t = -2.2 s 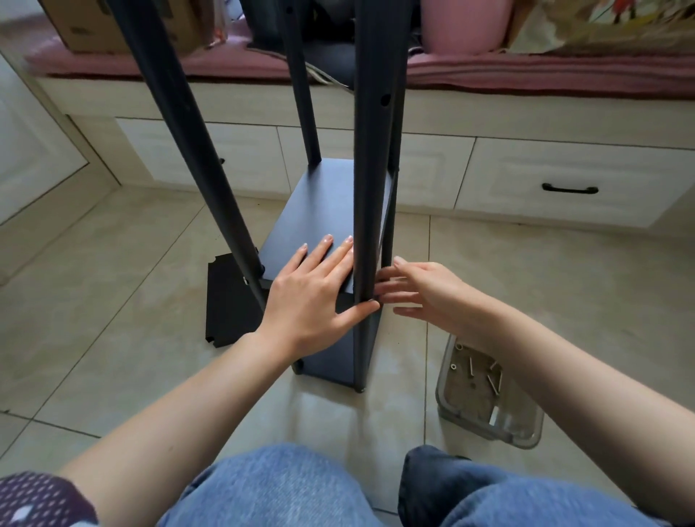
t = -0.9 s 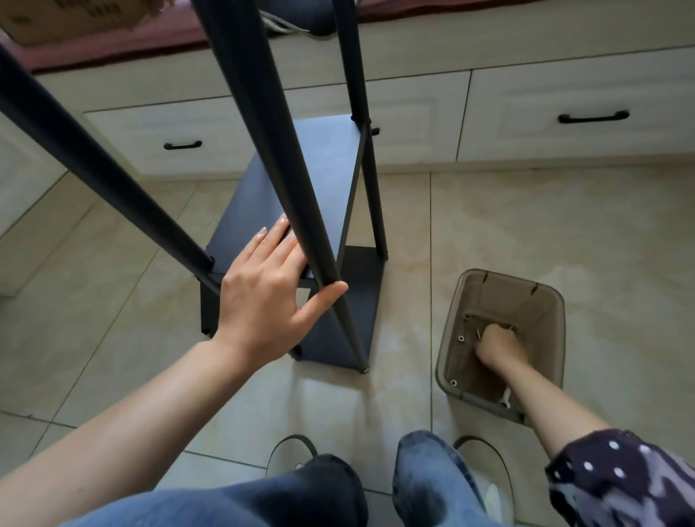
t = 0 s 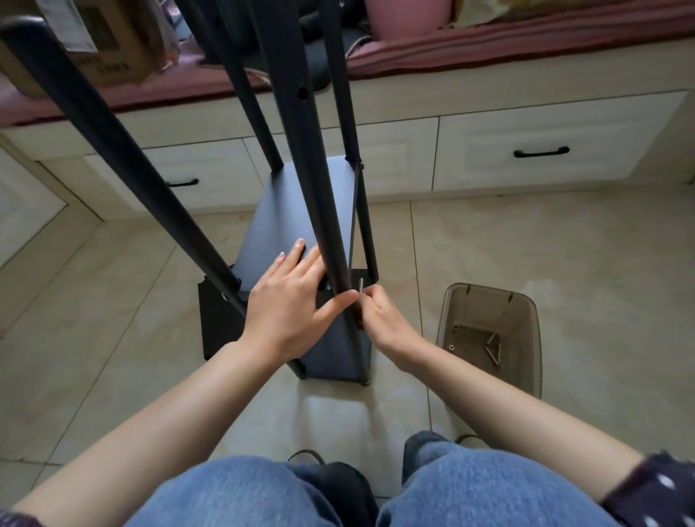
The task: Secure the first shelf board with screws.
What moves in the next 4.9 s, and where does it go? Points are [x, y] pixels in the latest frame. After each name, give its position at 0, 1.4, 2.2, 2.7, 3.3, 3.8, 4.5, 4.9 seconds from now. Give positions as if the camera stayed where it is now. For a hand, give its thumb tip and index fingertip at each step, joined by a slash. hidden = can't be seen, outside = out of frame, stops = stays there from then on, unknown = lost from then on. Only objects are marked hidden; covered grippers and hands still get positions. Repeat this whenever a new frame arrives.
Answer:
black metal shelf rack frame: [304, 223] [175, 278] [195, 317] [201, 315] [199, 321] stops
long silver screw: [361, 287] [233, 291] [242, 325] [246, 326] [242, 337] [242, 350] [245, 371] [229, 372]
left hand: [355, 286]/[333, 244] [179, 330]/[169, 300] [208, 372]/[199, 351] [213, 370]/[219, 363] [219, 390]/[202, 339] [223, 402]/[225, 355] [222, 409]/[218, 375] [222, 410]/[220, 375]
right hand: [360, 286]/[353, 298] [240, 299]/[242, 312] [251, 330]/[257, 341] [256, 330]/[262, 340] [250, 342]/[258, 351] [252, 354]/[261, 361] [244, 368]/[249, 369] [230, 363]/[229, 370]

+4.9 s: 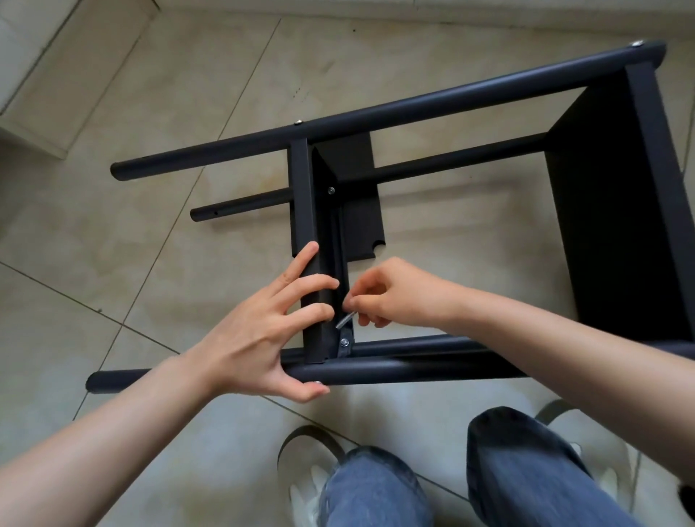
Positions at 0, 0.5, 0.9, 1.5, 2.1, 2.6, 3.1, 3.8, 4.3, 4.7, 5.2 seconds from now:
black metal shelf rack frame: [309, 228] [312, 235] [320, 244] [380, 238] [380, 243] [379, 246] [370, 240] [361, 234] [358, 234] stops
long silver screw: [345, 319] [392, 316] [546, 302] outside hidden hidden hidden hidden hidden hidden hidden
left hand: [336, 385]/[331, 319] [324, 382]/[312, 339] [326, 391]/[316, 354] [420, 398]/[402, 343] [423, 402]/[402, 344] [424, 402]/[402, 348] [418, 394]/[400, 351] [385, 394]/[394, 319] [385, 388]/[382, 314] [385, 387]/[376, 316] [386, 386]/[377, 317]
right hand: [346, 299]/[342, 309] [406, 311]/[394, 303] [573, 303]/[551, 291] outside outside outside outside [419, 299]/[406, 292] [369, 346]/[377, 350] [368, 348]/[373, 353] [369, 352]/[375, 360]

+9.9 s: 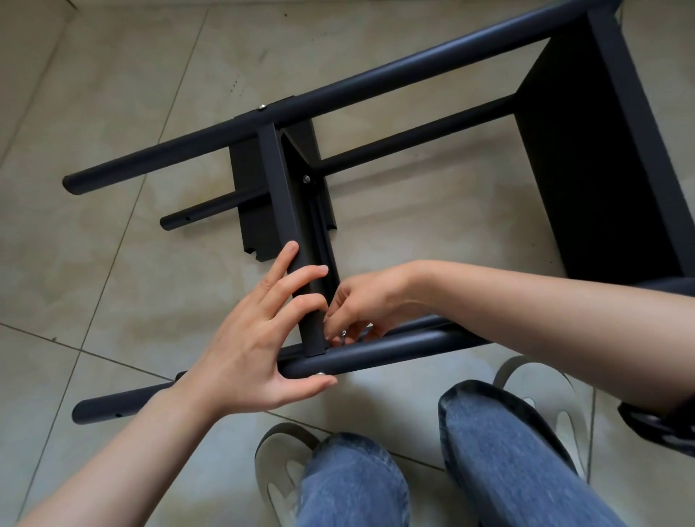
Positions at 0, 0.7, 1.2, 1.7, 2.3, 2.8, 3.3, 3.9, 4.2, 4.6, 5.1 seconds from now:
black metal shelf rack frame: [293, 228] [310, 223] [318, 223] [319, 215] [309, 168] [392, 26] outside [506, 45] [507, 27] outside outside
left hand: [339, 374]/[326, 311] [337, 373]/[329, 290] [236, 396]/[240, 402] [240, 368]/[239, 360] [98, 298]/[97, 270] unknown
right hand: [324, 341]/[330, 347] [357, 355]/[346, 340] [360, 357]/[348, 331] [363, 340]/[344, 322] [363, 285]/[335, 266] [535, 315]/[510, 248] outside unknown

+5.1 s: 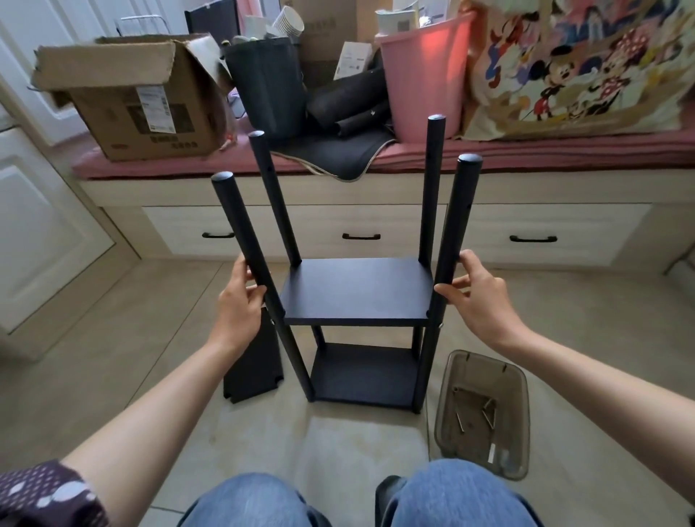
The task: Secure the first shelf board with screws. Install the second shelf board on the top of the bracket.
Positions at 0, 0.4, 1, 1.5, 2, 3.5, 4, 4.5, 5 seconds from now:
black shelf board with notched corners: [255, 362] [255, 362] [255, 362] [255, 362] [241, 353] [174, 353] [144, 331] [203, 245] [296, 136]
left hand: [258, 288]/[255, 255] [261, 292]/[256, 267] [199, 360]/[204, 347] [192, 389]/[197, 384] [228, 395]/[218, 389] [143, 372]/[148, 371] [38, 338]/[57, 343] [45, 265]/[62, 273] [145, 137]/[149, 151]
right hand: [437, 284]/[444, 259] [439, 284]/[445, 277] [311, 360]/[320, 353] [244, 399]/[261, 395] [270, 386]/[290, 379] [206, 353]/[207, 350] [207, 312]/[209, 312] [321, 192]/[322, 220] [422, 89]/[409, 94]

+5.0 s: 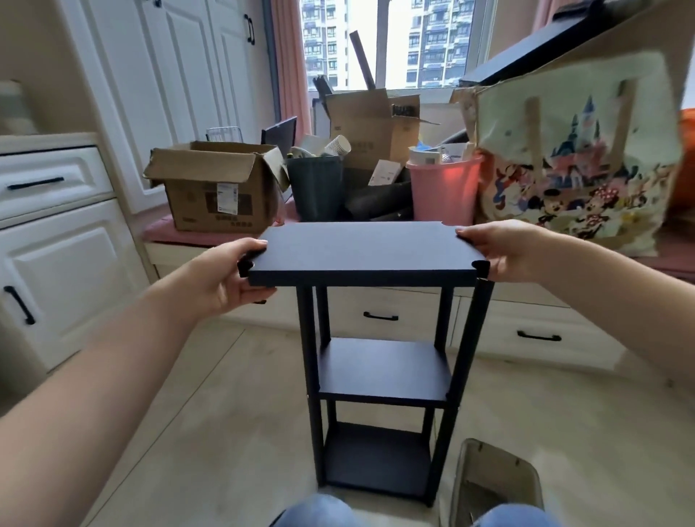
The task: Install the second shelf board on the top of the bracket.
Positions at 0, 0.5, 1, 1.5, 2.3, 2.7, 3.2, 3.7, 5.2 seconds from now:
black shelf board with notched corners: [364, 250] [386, 250] [393, 261] [395, 261] [394, 255] [394, 255] [395, 255] [392, 255] [393, 260]
left hand: [269, 245]/[266, 252] [306, 231]/[305, 243] [313, 251]/[313, 261] [315, 248]/[316, 262] [319, 247]/[319, 261] [319, 247]/[318, 261] [321, 248]/[319, 262] [319, 244]/[329, 264] [320, 246]/[317, 264]
right hand: [455, 235]/[447, 237] [466, 244]/[456, 244] [461, 249]/[457, 252] [463, 250]/[461, 251] [467, 241]/[459, 243] [468, 240]/[462, 243] [469, 242]/[460, 246] [469, 244]/[464, 247] [466, 247]/[465, 257]

